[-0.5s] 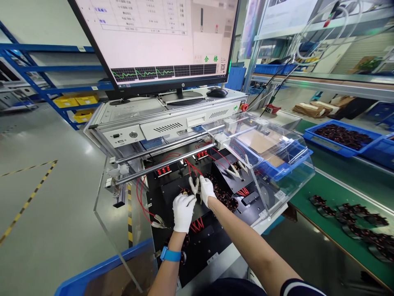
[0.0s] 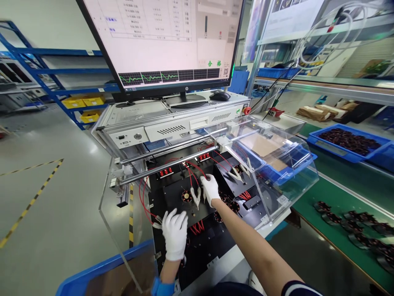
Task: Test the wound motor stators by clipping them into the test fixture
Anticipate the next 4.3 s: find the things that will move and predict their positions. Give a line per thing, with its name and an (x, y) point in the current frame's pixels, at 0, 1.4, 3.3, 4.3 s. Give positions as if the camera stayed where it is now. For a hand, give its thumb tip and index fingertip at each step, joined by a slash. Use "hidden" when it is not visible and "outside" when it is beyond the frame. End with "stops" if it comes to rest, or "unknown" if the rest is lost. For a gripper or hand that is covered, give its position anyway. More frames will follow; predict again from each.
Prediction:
white test clip with red leads: (157, 223) (171, 208) (170, 211) (170, 211)
left hand: (185, 218)/(185, 212) (169, 200)/(160, 203) unknown

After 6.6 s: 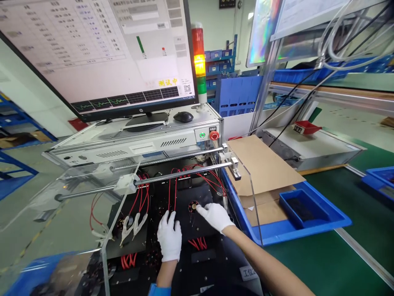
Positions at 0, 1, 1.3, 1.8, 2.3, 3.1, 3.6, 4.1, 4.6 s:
white test clip with red leads: (224, 200) (216, 190) (214, 212) (203, 205) (199, 208) (188, 205) (188, 205) (188, 205) hidden
white test clip with red leads: (226, 200) (221, 190) (220, 210) (214, 206) (212, 209) (215, 204) (215, 204) (213, 205) (214, 202)
left hand: (176, 221)/(176, 212) (199, 217)/(201, 216) (202, 219)/(203, 218) (205, 217)/(207, 216) (205, 216)/(206, 216) (202, 216)/(203, 214) (202, 215)/(203, 214) (179, 232)/(172, 225) (177, 242)/(175, 236)
right hand: (198, 207)/(204, 217) (215, 189)/(215, 179) (214, 211)/(217, 200) (198, 194)/(205, 195) (200, 195)/(205, 196) (211, 187)/(216, 191) (210, 188)/(214, 191) (211, 190)/(219, 182) (189, 221)/(186, 219)

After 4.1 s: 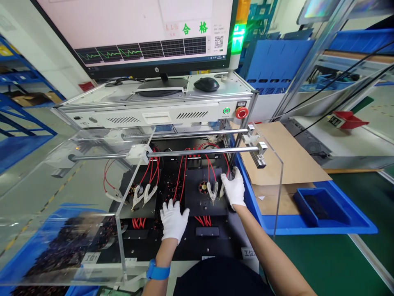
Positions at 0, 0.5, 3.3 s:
white test clip with red leads: (174, 210) (179, 211) (163, 204)
left hand: (185, 207)/(179, 199) (182, 215)/(181, 210) (114, 192)/(104, 181)
right hand: (225, 173)/(233, 167) (197, 199)/(195, 197) unknown

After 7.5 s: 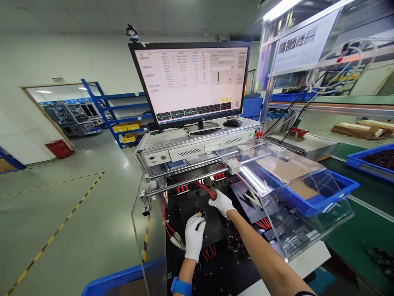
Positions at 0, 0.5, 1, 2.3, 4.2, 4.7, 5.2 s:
white test clip with red leads: (177, 241) (177, 241) (177, 241) (177, 241) hidden (185, 237) (178, 228)
white test clip with red leads: (214, 200) (213, 218) (211, 212) (206, 208) hidden hidden hidden
white test clip with red leads: (218, 199) (218, 216) (216, 214) (215, 213) hidden hidden hidden
left hand: (202, 222)/(204, 220) (204, 222)/(205, 221) (205, 223)/(206, 220) (203, 221)/(205, 220) (178, 239)/(170, 232) (185, 232)/(183, 224) (176, 221)/(165, 219)
right hand: (210, 200)/(215, 190) (210, 214)/(217, 202) (206, 198)/(208, 204) (212, 198)/(211, 201) unknown

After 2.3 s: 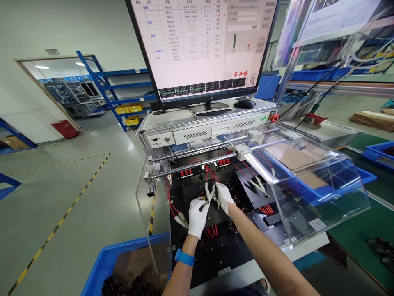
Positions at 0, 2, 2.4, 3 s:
white test clip with red leads: (182, 220) hidden (189, 218) (182, 209)
left hand: (206, 204)/(208, 203) (181, 218)/(173, 212) (189, 213)/(186, 205) (179, 202)/(169, 200)

